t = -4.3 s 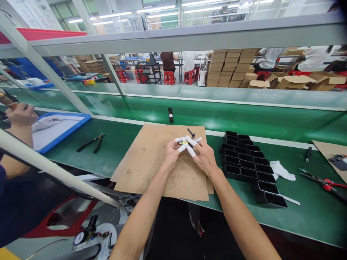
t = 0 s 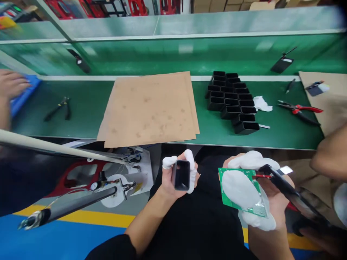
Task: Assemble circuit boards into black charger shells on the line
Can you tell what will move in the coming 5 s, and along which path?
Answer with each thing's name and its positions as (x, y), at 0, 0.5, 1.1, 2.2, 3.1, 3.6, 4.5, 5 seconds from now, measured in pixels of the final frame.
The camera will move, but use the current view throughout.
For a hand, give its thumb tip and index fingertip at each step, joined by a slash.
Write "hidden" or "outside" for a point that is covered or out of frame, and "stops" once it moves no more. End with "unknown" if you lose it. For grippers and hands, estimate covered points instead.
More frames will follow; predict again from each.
green circuit board with attached black plug cap: (243, 189) (213, 192) (202, 193) (198, 188) (195, 186) (197, 185) stops
black charger shell: (182, 176) (190, 185) (186, 187) (183, 185) (182, 182) (182, 182) stops
left hand: (172, 156)/(187, 168) (179, 163)/(192, 171) (182, 166)/(195, 172) (180, 166)/(193, 173) (180, 164)/(193, 172) (181, 163)/(194, 172) stops
right hand: (248, 216)/(251, 168) (214, 222)/(218, 172) (199, 216)/(208, 177) (194, 208)/(200, 175) (191, 207)/(199, 174) (192, 203)/(200, 174) (194, 202)/(200, 174) (194, 201)/(202, 172)

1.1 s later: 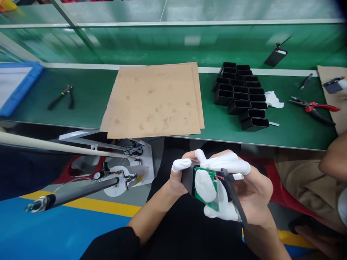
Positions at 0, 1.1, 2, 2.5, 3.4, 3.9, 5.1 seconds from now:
green circuit board with attached black plug cap: (209, 187) (204, 182) (201, 179) (203, 178) (204, 179) (204, 178) (202, 175)
right hand: (204, 209)/(218, 170) (199, 201)/(208, 168) (196, 200)/(207, 168) (197, 196)/(208, 167) (198, 196)/(207, 168) (199, 195)/(209, 165) (197, 190)/(203, 165)

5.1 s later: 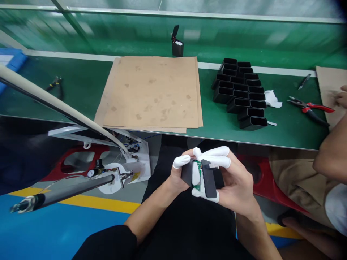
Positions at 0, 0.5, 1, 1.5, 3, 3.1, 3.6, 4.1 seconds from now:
green circuit board with attached black plug cap: (201, 176) (197, 173) (199, 177) (176, 179) (206, 187) (205, 186) (201, 183) (199, 182)
black charger shell: (188, 173) (190, 172) (189, 175) (160, 181) (182, 170) stops
left hand: (188, 156)/(200, 163) (185, 154)/(202, 164) (191, 157)/(199, 165) (159, 163)/(165, 165) (178, 148)/(194, 153) (177, 147)/(193, 153) (178, 148)/(195, 150) (178, 150)/(193, 157)
right hand: (195, 190)/(202, 165) (191, 201)/(198, 159) (199, 188)/(202, 165) (175, 206)/(178, 160) (201, 219)/(221, 165) (201, 217)/(221, 164) (195, 212)/(212, 163) (195, 206)/(210, 163)

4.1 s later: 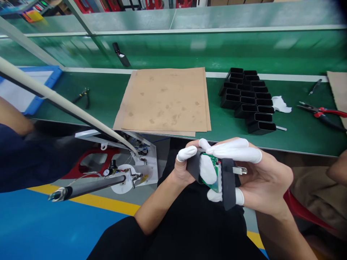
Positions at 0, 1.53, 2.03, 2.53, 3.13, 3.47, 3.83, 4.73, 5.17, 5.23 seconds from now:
green circuit board with attached black plug cap: (212, 172) hidden hidden (195, 156) (176, 152) (176, 132) (191, 150) (214, 144) (197, 156) (197, 157)
black charger shell: (194, 165) hidden hidden (181, 159) (167, 142) (172, 142) (184, 151) (200, 142) (185, 157) (186, 159)

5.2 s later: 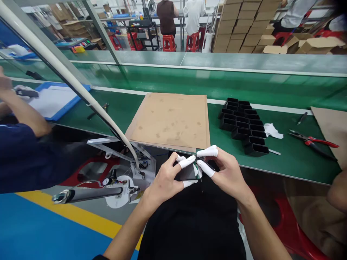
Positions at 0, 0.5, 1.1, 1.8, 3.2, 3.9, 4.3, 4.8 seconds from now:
green circuit board with attached black plug cap: (197, 168) (202, 171) (228, 169) (214, 181) (209, 182) (208, 181) stops
black charger shell: (187, 170) (191, 177) (199, 173) (196, 177) stops
left hand: (192, 178)/(195, 157) (203, 190)/(199, 162) (209, 198)/(195, 159) (210, 193)/(194, 162) (210, 193)/(197, 163) (211, 195)/(198, 165) stops
right hand: (201, 164)/(198, 156) (203, 189)/(208, 150) (236, 189)/(238, 155) (214, 206)/(223, 166) (209, 203)/(212, 169) (209, 200)/(211, 169) (208, 197)/(210, 168) (208, 197)/(209, 167)

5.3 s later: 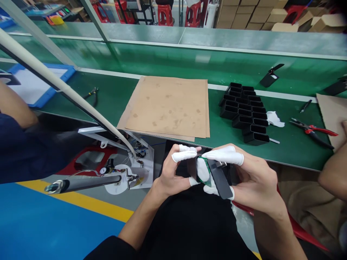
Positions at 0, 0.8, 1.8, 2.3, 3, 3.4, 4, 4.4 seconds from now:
green circuit board with attached black plug cap: (207, 171) (207, 171) (204, 170) (204, 171) (201, 170) (192, 159) (202, 155) (204, 154)
black charger shell: (194, 168) (194, 168) (194, 168) (194, 169) (199, 175) (191, 166) (202, 157) (204, 156)
left hand: (207, 186)/(197, 155) (207, 186)/(197, 156) (206, 187)/(196, 156) (207, 189)/(196, 156) (211, 201)/(194, 156) (176, 159)/(189, 156) (200, 162)/(192, 154) (203, 163)/(195, 151)
right hand: (208, 187)/(209, 159) (210, 187)/(209, 159) (206, 184)/(208, 159) (207, 182)/(208, 159) (198, 190)/(204, 159) (198, 181)/(203, 153) (209, 148)/(203, 145) (211, 146)/(205, 144)

